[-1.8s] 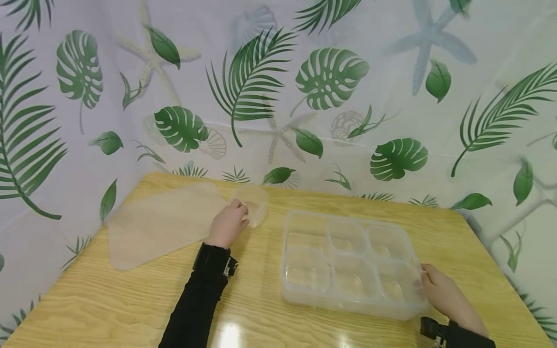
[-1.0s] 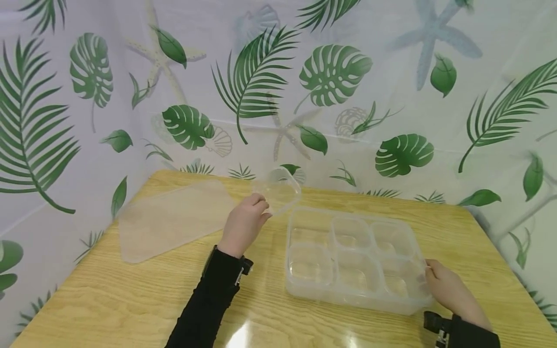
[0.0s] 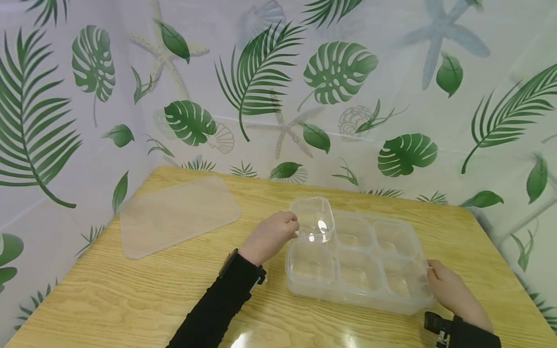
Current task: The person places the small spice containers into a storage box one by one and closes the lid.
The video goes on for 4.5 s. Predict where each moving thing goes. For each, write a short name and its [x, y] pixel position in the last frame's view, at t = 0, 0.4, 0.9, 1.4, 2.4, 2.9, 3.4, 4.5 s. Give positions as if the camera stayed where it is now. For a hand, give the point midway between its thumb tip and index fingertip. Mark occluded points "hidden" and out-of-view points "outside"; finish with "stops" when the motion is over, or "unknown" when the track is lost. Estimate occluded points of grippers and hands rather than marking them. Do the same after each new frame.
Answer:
left hand: [303, 230] [305, 232] [308, 234] [310, 235] [318, 239] [256, 205] [236, 222] [240, 229]

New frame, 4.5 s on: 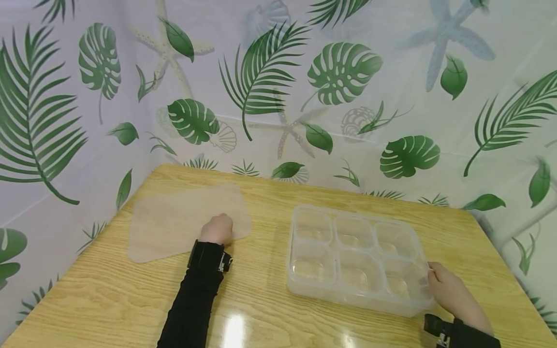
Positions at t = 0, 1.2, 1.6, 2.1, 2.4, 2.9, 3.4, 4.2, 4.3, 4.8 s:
translucent rectangular plastic lid: [189, 221] [201, 202] [217, 173] [223, 154] [220, 154] [260, 166] [292, 181] [303, 173] [313, 175] [374, 211]
left hand: [241, 228] [244, 190] [235, 183] [228, 186] [221, 194] [234, 204] [242, 196] [239, 199] [244, 196] [295, 203]
right hand: [422, 256] [422, 255] [422, 256] [427, 254] [429, 241] [394, 224] [374, 221] [387, 216] [397, 217] [461, 225]

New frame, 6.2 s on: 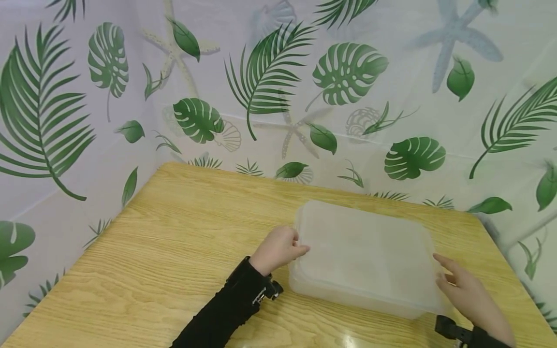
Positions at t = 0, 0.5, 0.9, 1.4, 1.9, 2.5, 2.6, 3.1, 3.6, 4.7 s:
left hand: [306, 242] [301, 240] [299, 243] [301, 247] [304, 254] [304, 247] [303, 247] [302, 249] [304, 246] [310, 211]
right hand: [429, 257] [425, 259] [423, 261] [430, 268] [432, 279] [431, 275] [431, 275] [430, 272] [430, 274] [414, 249]

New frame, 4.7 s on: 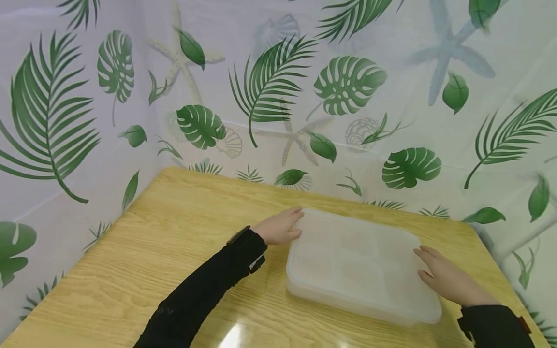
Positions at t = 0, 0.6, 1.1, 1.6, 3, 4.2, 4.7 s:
left hand: [310, 217] [310, 214] [310, 214] [309, 220] [309, 253] [308, 267] [309, 267]
right hand: [411, 256] [408, 240] [407, 239] [408, 243] [422, 276] [435, 287] [435, 285]

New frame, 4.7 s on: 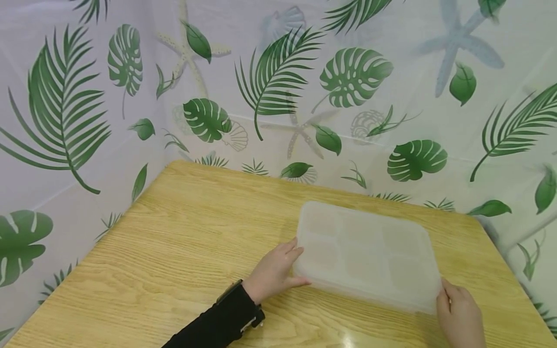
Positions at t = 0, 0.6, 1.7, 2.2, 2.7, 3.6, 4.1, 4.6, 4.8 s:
left hand: [314, 257] [314, 253] [308, 242] [307, 243] [307, 241] stops

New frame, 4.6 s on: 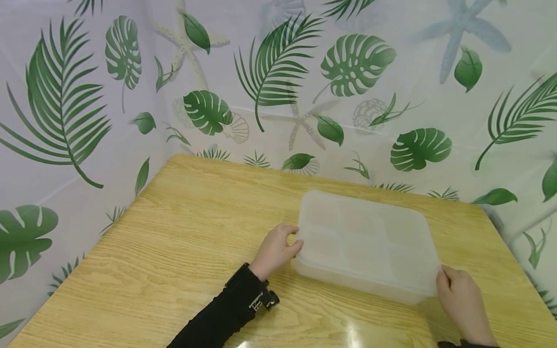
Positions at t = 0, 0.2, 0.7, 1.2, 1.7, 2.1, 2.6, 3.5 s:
left hand: [308, 229] [308, 229] [308, 227] [307, 227] [310, 205] [316, 202] stops
right hand: [437, 261] [437, 261] [436, 258] [436, 259] [429, 241] [418, 225] stops

